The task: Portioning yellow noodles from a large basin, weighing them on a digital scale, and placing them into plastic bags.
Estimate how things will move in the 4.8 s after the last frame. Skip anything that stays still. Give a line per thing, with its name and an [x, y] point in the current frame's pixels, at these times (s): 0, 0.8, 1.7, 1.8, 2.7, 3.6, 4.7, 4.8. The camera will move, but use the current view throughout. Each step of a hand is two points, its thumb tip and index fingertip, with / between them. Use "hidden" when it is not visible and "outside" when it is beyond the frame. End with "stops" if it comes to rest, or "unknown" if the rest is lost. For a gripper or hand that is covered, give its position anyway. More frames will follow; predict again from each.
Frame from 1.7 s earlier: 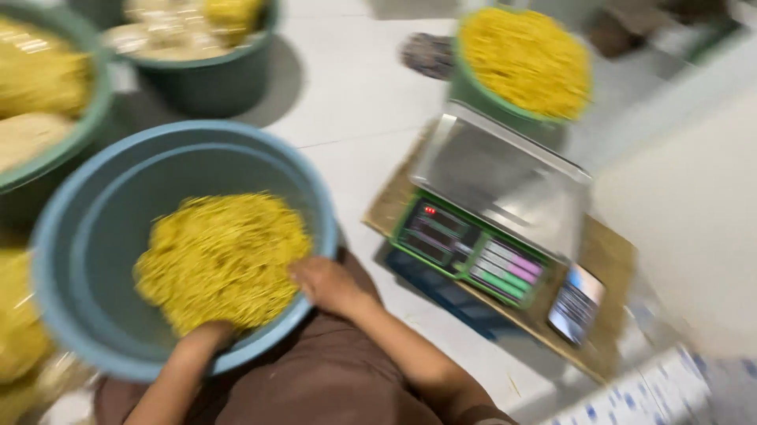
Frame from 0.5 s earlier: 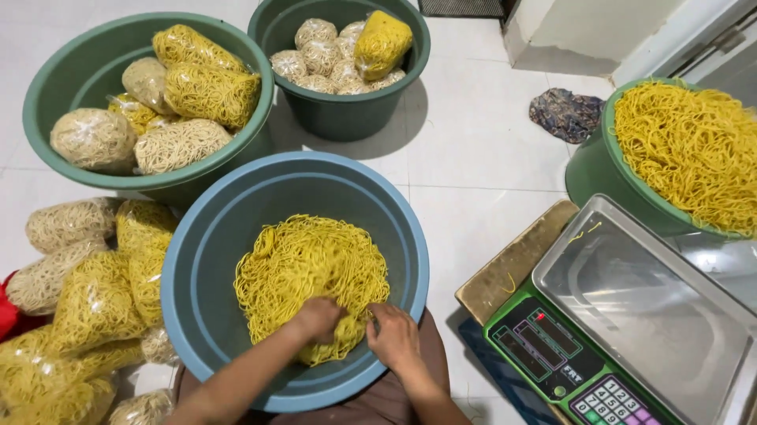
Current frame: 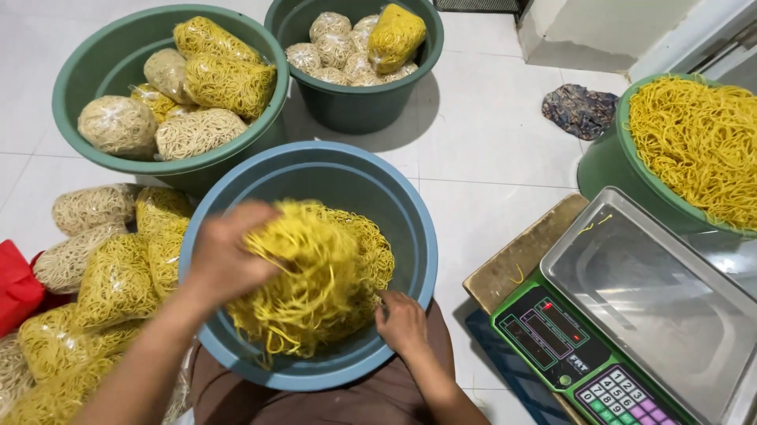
blue plastic basin: [309, 266] [303, 261] [297, 255] [298, 256] [294, 243] [312, 258] stops
heap of loose yellow noodles: [307, 277] [319, 275] [323, 275] [326, 275] [316, 248] [294, 279] [281, 287] [281, 287]
left hand: [292, 248]/[287, 218] [266, 276]/[267, 247] [322, 275]/[322, 276] [330, 286]/[323, 283] [309, 269]/[309, 240] [288, 319]/[292, 303] outside outside
right hand: [382, 308]/[382, 293] [389, 310]/[381, 295] [385, 306]/[377, 292] [384, 307]/[378, 295] [363, 314]/[369, 319] [378, 310]/[386, 303] [375, 304]/[385, 300] [373, 305]/[383, 300]

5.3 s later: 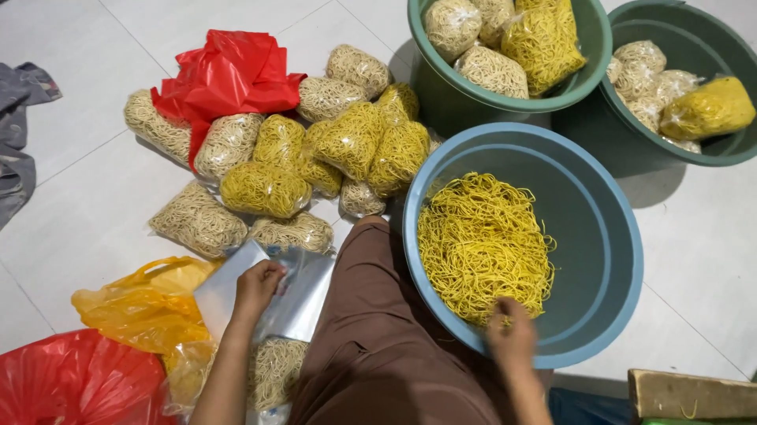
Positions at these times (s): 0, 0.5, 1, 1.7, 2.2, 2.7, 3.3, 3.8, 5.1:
pack of clear plastic bags: [267, 293] [280, 298] [281, 295] [277, 298] [282, 297] [276, 294] [262, 301] stops
single clear plastic bag: hidden hidden hidden hidden hidden [341, 307] [398, 311] [369, 300] [396, 313]
left hand: [283, 274]/[284, 275] [339, 288]/[340, 278] [343, 284]/[347, 280] [343, 285]/[348, 278] [346, 287]/[351, 281] [344, 283]/[346, 276] [314, 238]/[339, 227] [370, 219]/[366, 217] [410, 255]/[381, 254]
right hand: [495, 315]/[498, 299] [355, 306]/[353, 299] [356, 318]/[343, 308] [359, 321]/[354, 318] [359, 320]/[357, 318] [378, 288]/[363, 286] [431, 252]/[442, 261] [412, 264]/[414, 259] [408, 292]/[398, 277]

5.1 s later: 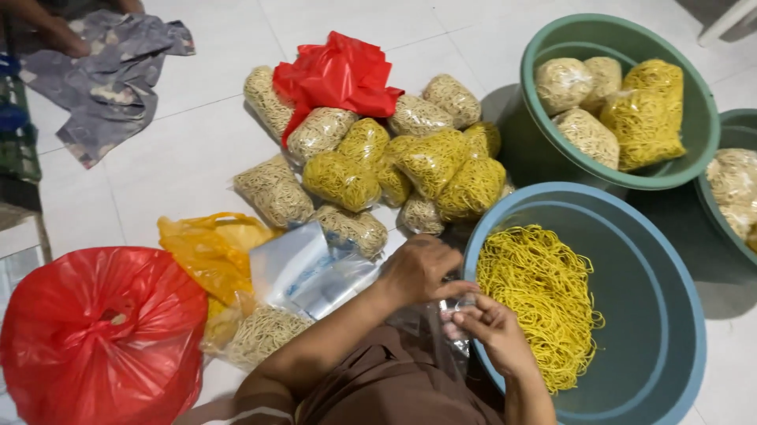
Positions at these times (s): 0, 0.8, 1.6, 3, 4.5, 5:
single clear plastic bag: [444, 331] [469, 302] [460, 308] [437, 304] [547, 335] [561, 343]
orange plastic bag: [213, 254] [211, 240] [257, 237] [318, 255] stops
left hand: [476, 281]/[448, 271] [255, 247]/[248, 255] [200, 220]/[220, 213] [404, 299]/[395, 305] outside [551, 416]/[565, 413]
right hand: [458, 316]/[451, 299] [519, 292]/[530, 299] [511, 297]/[521, 294] [474, 323]/[480, 290] [543, 288]/[553, 278] [567, 283]/[565, 280]

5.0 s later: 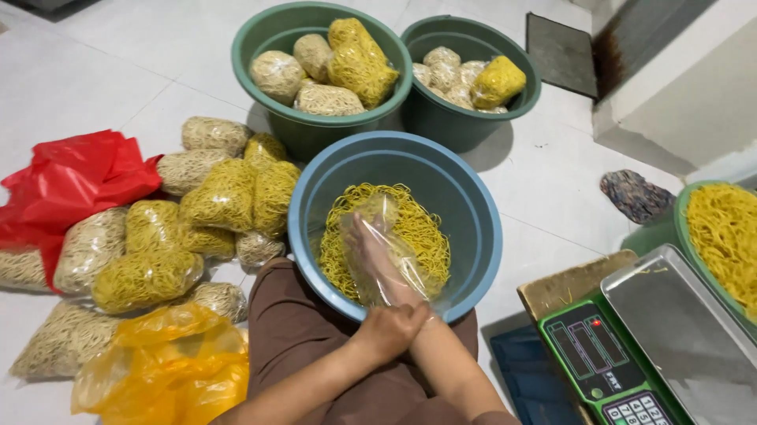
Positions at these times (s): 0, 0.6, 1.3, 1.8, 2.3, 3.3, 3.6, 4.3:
heap of loose yellow noodles: [386, 244] [386, 244] [386, 244] [385, 243] [380, 240] [378, 245] [386, 241] [393, 216]
single clear plastic bag: [388, 260] [385, 261] [385, 241] [296, 252] [267, 258] [260, 245] [266, 238] [299, 216]
left hand: [413, 314]/[417, 304] [403, 307]/[412, 293] [379, 270]/[387, 258] [254, 239]/[257, 221] [204, 256]/[201, 242] [196, 238]/[194, 222] [200, 233]/[200, 218] [245, 199]/[246, 182]
right hand: [360, 216]/[370, 213] [365, 250]/[399, 233] [379, 267]/[376, 260] [395, 299]/[370, 241] [385, 256]/[383, 238] [409, 249]/[403, 204] [396, 271]/[378, 224] [464, 189]/[448, 168]

